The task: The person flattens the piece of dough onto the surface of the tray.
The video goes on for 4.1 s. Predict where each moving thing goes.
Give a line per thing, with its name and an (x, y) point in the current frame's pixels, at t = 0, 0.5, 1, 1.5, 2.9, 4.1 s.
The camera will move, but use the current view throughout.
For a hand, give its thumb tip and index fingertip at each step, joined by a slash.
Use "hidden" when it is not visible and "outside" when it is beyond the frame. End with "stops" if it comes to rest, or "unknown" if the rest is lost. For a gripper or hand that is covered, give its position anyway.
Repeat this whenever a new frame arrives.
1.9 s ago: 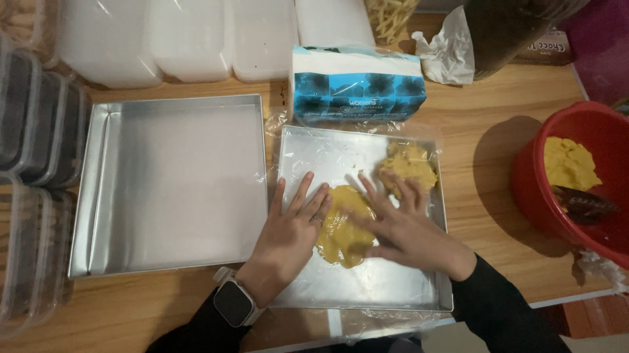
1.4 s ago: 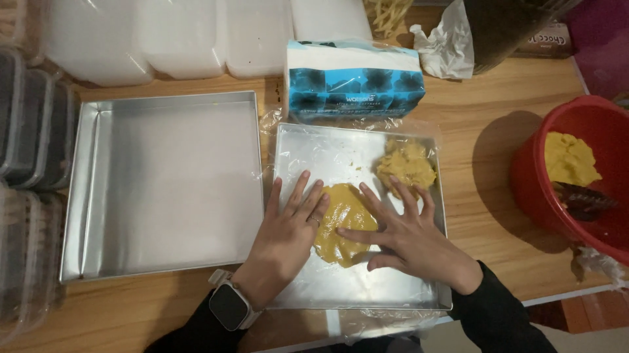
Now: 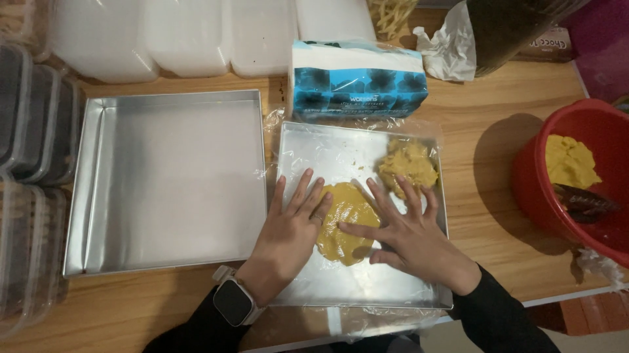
right hand: (364, 258)/(342, 226) (361, 246)/(353, 200) (355, 263)/(330, 226) (353, 234)/(339, 196) (358, 228)/(347, 186) (365, 232)/(359, 182)

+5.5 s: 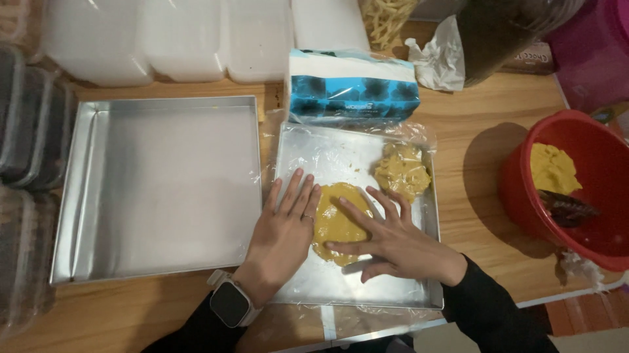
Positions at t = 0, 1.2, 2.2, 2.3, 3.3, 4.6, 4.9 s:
left hand: (307, 220)/(319, 187) (302, 216)/(318, 184) (300, 215)/(316, 185) (315, 217)/(321, 185) (332, 247)/(330, 216) (333, 228)/(336, 197) (327, 216)/(329, 189)
right hand: (356, 277)/(325, 245) (357, 264)/(327, 234) (347, 224)/(339, 179) (345, 225)/(339, 179) (344, 223)/(338, 178) (342, 224)/(342, 173) (340, 224)/(342, 175)

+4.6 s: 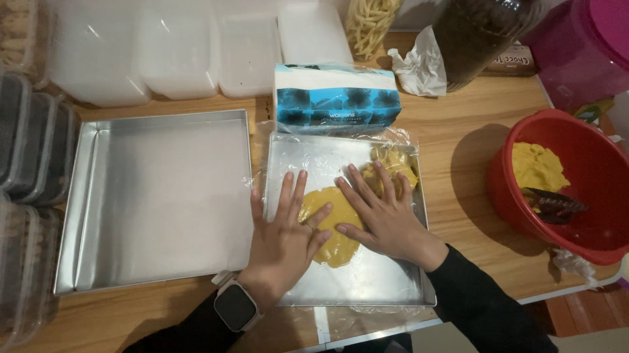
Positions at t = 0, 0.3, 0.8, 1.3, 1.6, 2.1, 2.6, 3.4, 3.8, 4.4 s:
left hand: (329, 231)/(332, 202) (323, 220)/(324, 194) (322, 219)/(313, 190) (342, 240)/(344, 209) (333, 219)/(334, 198) (329, 212)/(330, 185) (329, 229)/(324, 191) (336, 273)/(335, 229) (342, 291)/(344, 258) (346, 282)/(344, 239)
right hand: (339, 228)/(337, 179) (336, 228)/(337, 180) (336, 228)/(339, 179) (337, 240)/(341, 176) (331, 240)/(340, 178) (332, 240)/(341, 179) (332, 240)/(341, 179) (337, 235)/(342, 177) (337, 234)/(343, 175) (339, 226)/(341, 176)

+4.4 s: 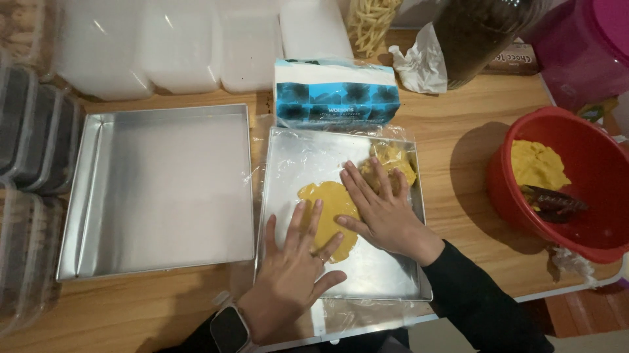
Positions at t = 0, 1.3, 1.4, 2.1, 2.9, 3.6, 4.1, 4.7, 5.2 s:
left hand: (345, 274)/(344, 232) (318, 236)/(305, 205) (317, 235)/(303, 203) (325, 235)/(317, 197) (321, 235)/(316, 194) (323, 237)/(315, 195) (324, 237)/(314, 194) stops
right hand: (339, 220)/(342, 170) (339, 218)/(341, 169) (339, 219)/(341, 170) (333, 250)/(310, 210) (336, 242)/(316, 207) (340, 227)/(329, 190) (343, 222)/(336, 181) (335, 239)/(313, 211) (336, 225)/(322, 189)

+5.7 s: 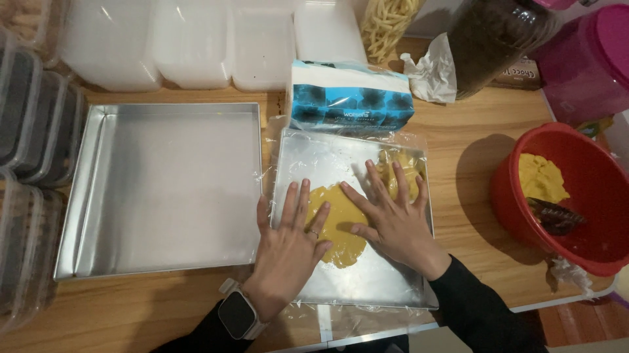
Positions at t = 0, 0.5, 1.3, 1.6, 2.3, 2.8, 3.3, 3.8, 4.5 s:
left hand: (332, 242)/(331, 201) (334, 241)/(331, 199) (334, 242)/(329, 201) (334, 243)/(331, 200) (328, 243)/(337, 208) (325, 241)/(334, 208) (325, 239)/(333, 207) (329, 243)/(337, 207) (317, 238)/(335, 207)
right hand: (346, 230)/(343, 184) (352, 264)/(329, 233) (358, 241)/(349, 204) (360, 240)/(355, 197) (354, 260)/(343, 217) (359, 286)/(335, 242) (360, 299)/(331, 261) (363, 244)/(345, 208) (354, 285)/(331, 238)

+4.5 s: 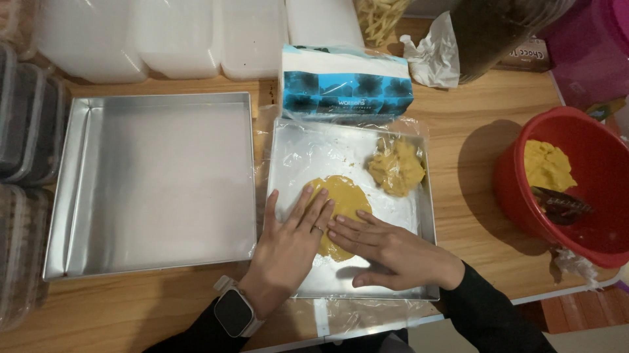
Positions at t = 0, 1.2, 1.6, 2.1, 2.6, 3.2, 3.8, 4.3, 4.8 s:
flat piece of yellow dough: (337, 217) (336, 216) (336, 217) (337, 216) (338, 216) (328, 224) stops
left hand: (314, 234)/(333, 201) (305, 231)/(333, 200) (308, 234)/(333, 200) (308, 233)/(333, 199) (309, 230)/(332, 200) (282, 222)/(309, 187) (270, 214)/(280, 170) stops
right hand: (352, 284)/(328, 235) (362, 229)/(339, 208) (352, 258)/(344, 200) (355, 284)/(334, 227) (358, 308)/(325, 256) (351, 267)/(329, 219) (323, 278)/(311, 206) (326, 294)/(298, 233) (336, 301)/(299, 256)

